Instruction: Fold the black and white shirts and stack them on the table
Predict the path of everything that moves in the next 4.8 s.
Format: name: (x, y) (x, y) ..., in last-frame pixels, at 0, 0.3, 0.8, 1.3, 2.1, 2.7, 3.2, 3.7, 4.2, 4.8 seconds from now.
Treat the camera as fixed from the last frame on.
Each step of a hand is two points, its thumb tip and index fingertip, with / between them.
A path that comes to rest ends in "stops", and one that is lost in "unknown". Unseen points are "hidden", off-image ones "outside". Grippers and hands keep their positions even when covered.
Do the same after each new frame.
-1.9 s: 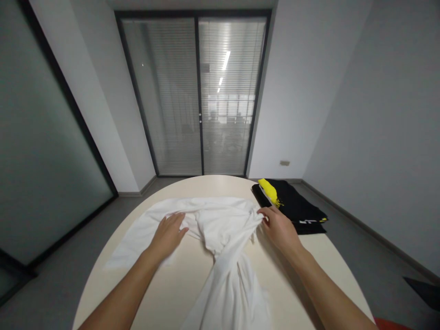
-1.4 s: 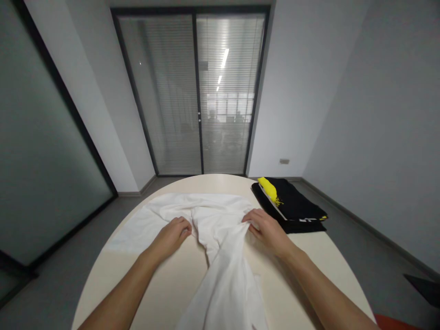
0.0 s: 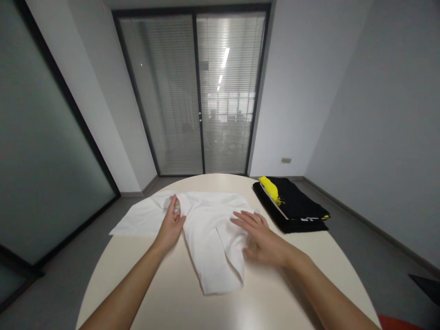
white T-shirt: (206, 227) (206, 227) (206, 224) (207, 219) (205, 219) (210, 241) (208, 255) (199, 253) (201, 259) (199, 261)
left hand: (185, 214)/(174, 196) (177, 209)/(171, 198) (177, 217)/(177, 202) (178, 221)/(174, 206) (161, 211)/(162, 201) (193, 229)/(191, 217) (159, 294)/(184, 241) (204, 219)/(201, 205) (203, 217)/(192, 223) (195, 218)/(198, 215)
right hand: (250, 247)/(233, 222) (248, 223)/(246, 225) (256, 236)/(239, 227) (262, 219)/(248, 211) (258, 216)/(249, 211) (234, 290)/(219, 284) (241, 264)/(231, 225) outside/(207, 310) (243, 223)/(245, 207) (233, 233)/(227, 219)

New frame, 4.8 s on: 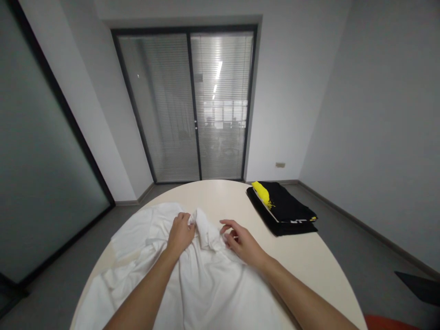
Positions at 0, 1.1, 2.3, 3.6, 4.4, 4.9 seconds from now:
white T-shirt: (192, 268) (197, 268) (197, 260) (194, 256) (191, 261) (191, 260)
left hand: (189, 224)/(192, 221) (200, 236)/(191, 215) (201, 214)/(189, 207) (183, 212)/(181, 210) (186, 214)/(183, 209) (187, 216)/(183, 212)
right hand: (225, 238)/(220, 224) (236, 229)/(240, 228) (223, 241)/(223, 227) (220, 256)/(218, 230) (217, 249)/(217, 228) (211, 266)/(211, 240)

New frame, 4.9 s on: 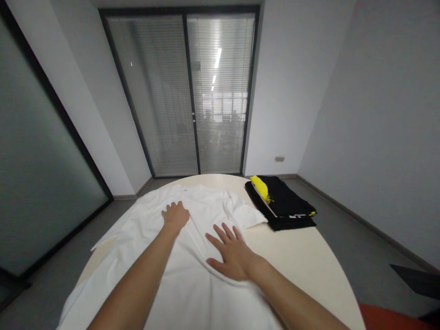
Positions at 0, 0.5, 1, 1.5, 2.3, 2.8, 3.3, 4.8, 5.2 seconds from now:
white T-shirt: (187, 255) (188, 255) (178, 260) (181, 253) (173, 252) (173, 250) (175, 251) (171, 250) (176, 250)
left hand: (184, 211)/(180, 207) (186, 204)/(184, 199) (182, 221)/(180, 212) (194, 216)/(189, 208) (204, 223)/(202, 210) (229, 252)/(235, 229) (231, 259)/(240, 236) (209, 220)/(207, 211) (209, 217)/(209, 212)
right hand: (207, 262)/(207, 235) (213, 244)/(213, 223) (200, 278)/(202, 245) (246, 211)/(242, 206) (251, 185)/(250, 186) (250, 189)/(249, 181) (263, 217)/(266, 217) (226, 244)/(226, 223) (237, 241)/(231, 239)

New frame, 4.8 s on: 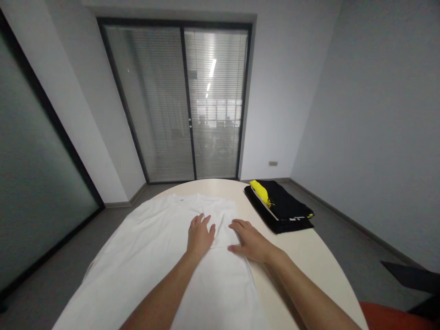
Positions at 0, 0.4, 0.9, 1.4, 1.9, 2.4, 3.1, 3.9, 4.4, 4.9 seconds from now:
white T-shirt: (175, 258) (181, 258) (181, 257) (179, 258) (179, 258) (180, 256) (182, 253) (180, 257) (193, 251) (192, 253)
left hand: (211, 225)/(209, 216) (211, 223)/(211, 217) (202, 216)/(205, 216) (203, 224)/(203, 222) (216, 233)/(211, 219) (213, 217)/(208, 209) (217, 218)/(213, 207) (216, 247)/(212, 227) (236, 235)/(226, 219) (229, 236)/(226, 222)
right hand: (231, 249)/(229, 228) (242, 246)/(236, 244) (245, 249)/(240, 248) unknown

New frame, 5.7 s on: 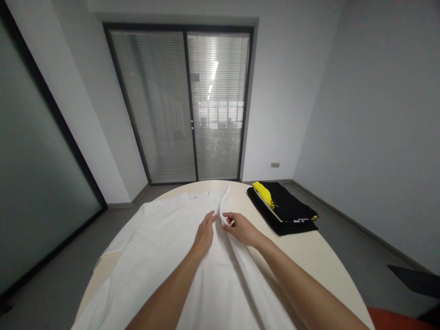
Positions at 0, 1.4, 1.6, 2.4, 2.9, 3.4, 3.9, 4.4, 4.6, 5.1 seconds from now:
white T-shirt: (187, 255) (183, 253) (187, 250) (209, 237) (205, 246) (202, 248) (198, 249) stops
left hand: (210, 217)/(215, 212) (210, 221)/(208, 213) (216, 217)/(214, 209) (225, 206)/(224, 200) (225, 236)/(232, 232) (221, 234)/(228, 233) (226, 238)/(230, 235) (227, 234)/(231, 236) (227, 233)/(230, 237) (224, 236)/(226, 232)
right hand: (223, 227)/(222, 216) (216, 264)/(219, 240) (223, 254)/(225, 233) (238, 235)/(235, 219) (238, 238)/(235, 226) (263, 313)/(254, 300) (240, 267)/(231, 261) (237, 270)/(229, 275) (233, 266)/(230, 272) (230, 278)/(221, 280)

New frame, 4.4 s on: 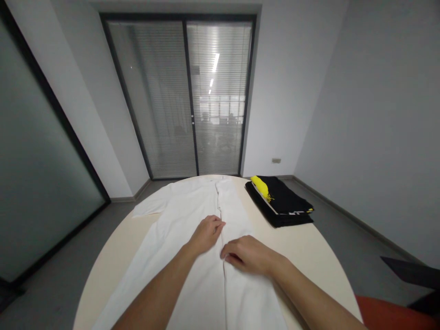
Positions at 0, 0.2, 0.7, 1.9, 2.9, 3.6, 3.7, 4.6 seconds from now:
white T-shirt: (195, 238) (195, 239) (194, 239) (195, 240) (205, 243) (202, 237) (201, 235) (196, 231)
left hand: (224, 225)/(228, 227) (223, 224)/(227, 228) (221, 227)/(223, 223) outside unknown
right hand: (232, 258)/(224, 262) (228, 254)/(225, 259) (225, 264)/(216, 267) (233, 239)/(228, 226) (246, 226)/(243, 224) (231, 206)/(235, 207) (226, 201)/(231, 202) (220, 199)/(219, 194)

